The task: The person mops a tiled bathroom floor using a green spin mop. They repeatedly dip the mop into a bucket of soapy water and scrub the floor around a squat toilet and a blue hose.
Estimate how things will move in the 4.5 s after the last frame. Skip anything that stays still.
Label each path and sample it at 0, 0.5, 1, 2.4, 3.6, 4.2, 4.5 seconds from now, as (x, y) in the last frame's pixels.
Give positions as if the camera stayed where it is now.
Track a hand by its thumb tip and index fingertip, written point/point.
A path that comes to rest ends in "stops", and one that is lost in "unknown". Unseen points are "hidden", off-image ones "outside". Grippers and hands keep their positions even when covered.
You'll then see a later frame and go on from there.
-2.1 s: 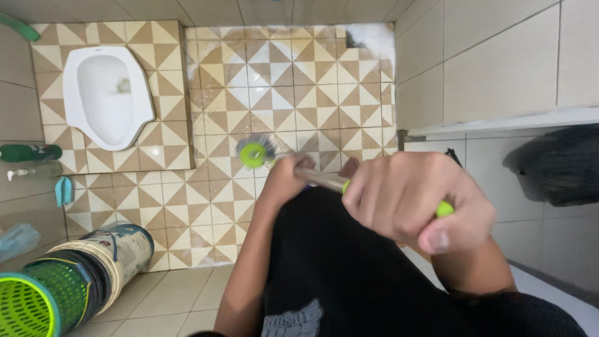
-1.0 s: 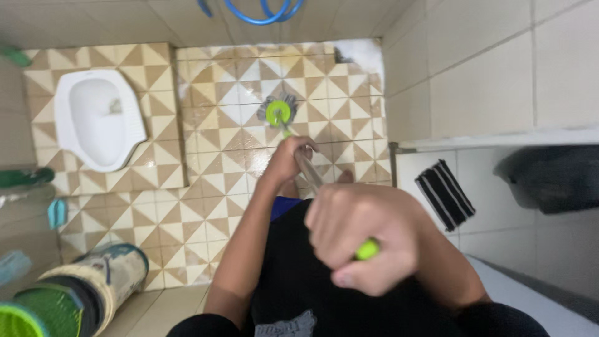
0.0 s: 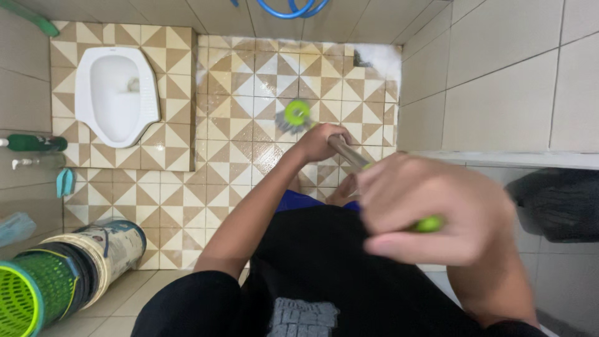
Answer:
green spin mop with metal handle: (341, 147) (322, 167) (288, 177) (306, 174) (336, 151) (421, 121) (410, 123)
left hand: (345, 150)/(348, 145) (324, 168)/(326, 159) (287, 181)/(288, 174) (290, 174)/(290, 168) (321, 165)/(320, 158) (411, 119)/(414, 117) (398, 127)/(399, 121)
right hand: (389, 242)/(431, 241) (413, 269)/(449, 250) (374, 173)/(394, 181) (377, 194)/(409, 193) (426, 149)/(450, 159) (440, 174)/(487, 184) (460, 186)/(508, 195)

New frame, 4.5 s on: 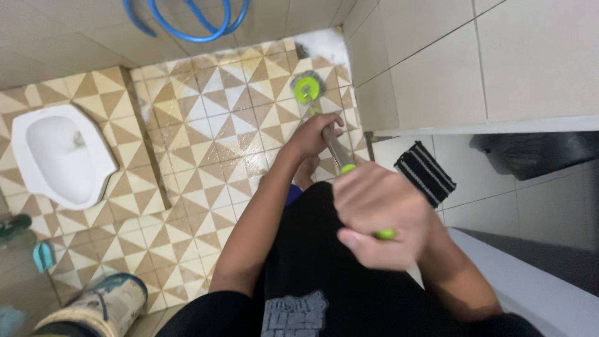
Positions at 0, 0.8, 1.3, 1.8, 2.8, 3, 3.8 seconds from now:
green spin mop with metal handle: (332, 142) (310, 179) (313, 156) (224, 223) (208, 216) (189, 242) (213, 197)
left hand: (339, 133)/(339, 127) (304, 178)/(310, 172) (320, 144)/(326, 142) (234, 216)/(235, 210) (237, 190)/(236, 180) (221, 218)/(221, 213) (248, 167)/(249, 163)
right hand: (352, 233)/(396, 234) (399, 238)/(424, 250) (299, 258)/(332, 253) (237, 223)/(268, 224) (201, 336)/(219, 311) (188, 304)/(223, 284) (188, 317)/(224, 302)

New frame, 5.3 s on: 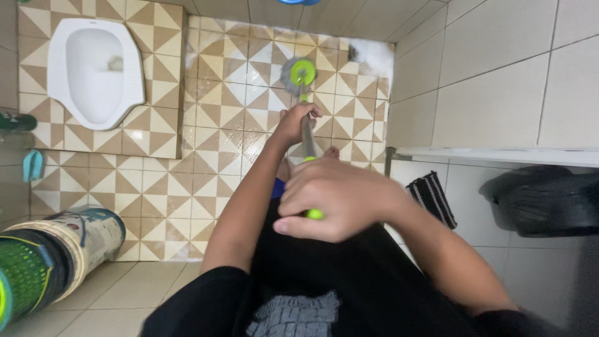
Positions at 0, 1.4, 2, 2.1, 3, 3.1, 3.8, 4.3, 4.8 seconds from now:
green spin mop with metal handle: (307, 133) (374, 130) (332, 167) (309, 175) (357, 143) (354, 141) (299, 163) (387, 143) (371, 151)
left hand: (311, 122)/(318, 120) (363, 128)/(364, 119) (317, 167)/(317, 159) (294, 176)/(296, 170) (358, 132)/(361, 134) (355, 131)/(358, 130) (282, 167)/(284, 160) (366, 144)/(371, 138) (348, 153)/(348, 147)
right hand: (281, 228)/(314, 224) (410, 201)/(452, 208) (457, 223)/(484, 224) (420, 187)/(439, 199) (372, 238)/(401, 229) (362, 234)/(387, 226) (403, 144)/(415, 165) (490, 221)/(520, 232) (505, 228)/(526, 217)

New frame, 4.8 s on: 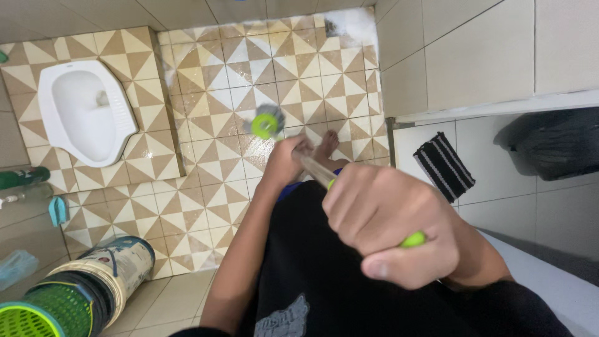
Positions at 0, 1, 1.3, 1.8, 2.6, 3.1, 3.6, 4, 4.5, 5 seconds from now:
green spin mop with metal handle: (307, 163) (400, 80) (389, 98) (307, 150) (361, 113) (295, 169) (374, 91) (374, 93) (278, 160) (361, 119)
left hand: (309, 156)/(308, 149) (384, 86)/(390, 80) (369, 104)/(369, 100) (300, 156)/(299, 155) (348, 118)/(349, 106) (287, 167)/(283, 163) (354, 100)/(359, 90) (354, 103)/(360, 93) (276, 163)/(272, 159) (356, 120)/(355, 117)
right hand: (381, 264)/(417, 239) (483, 139)/(510, 146) (574, 137)/(577, 148) (398, 144)/(422, 153) (496, 167)/(511, 169) (370, 155)/(393, 166) (486, 137)/(509, 152) (483, 135)/(501, 153) (343, 136)/(368, 146) (465, 171)/(488, 187)

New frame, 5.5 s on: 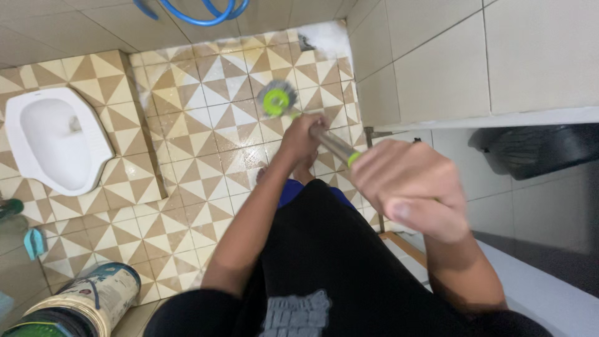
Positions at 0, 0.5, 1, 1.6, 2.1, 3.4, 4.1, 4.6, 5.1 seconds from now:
green spin mop with metal handle: (324, 138) (257, 193) (336, 136) (278, 171) (284, 181) (238, 204) (280, 164) (241, 205) (314, 196)
left hand: (322, 131)/(326, 127) (256, 192)/(257, 184) (332, 126)/(336, 120) (276, 171)/(277, 159) (280, 176)/(280, 168) (242, 198)/(239, 191) (290, 144)/(295, 137) (240, 204)/(244, 198) (315, 189)/(321, 177)
right hand: (400, 213)/(422, 220) (320, 176)/(343, 188) (400, 206)/(428, 217) (362, 175)/(383, 190) (370, 211)/(395, 222) (287, 199)/(315, 207) (291, 276)/(323, 270) (298, 180)/(322, 195) (419, 307)/(452, 309)

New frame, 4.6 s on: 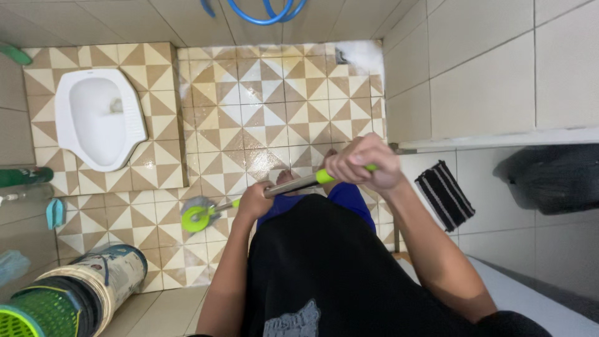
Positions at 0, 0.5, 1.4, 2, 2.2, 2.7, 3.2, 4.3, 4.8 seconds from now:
green spin mop with metal handle: (281, 189) (360, 182) (294, 192) (313, 187) (338, 165) (306, 184) (246, 213) (264, 202) (310, 187)
left hand: (272, 193)/(277, 189) (351, 185)/(357, 175) (285, 197)/(282, 196) (312, 184)/(306, 181) (343, 154)/(334, 154) (317, 173)/(307, 172) (246, 213)/(242, 196) (275, 198)/(275, 188) (306, 186)/(306, 177)
right hand: (352, 160)/(370, 180) (492, 264)/(519, 279) (370, 176)/(391, 187) (423, 256)/(447, 244) (359, 263)/(399, 251) (387, 275)/(418, 252) (291, 200)/(319, 203) (322, 236)/(356, 230) (406, 210)/(433, 228)

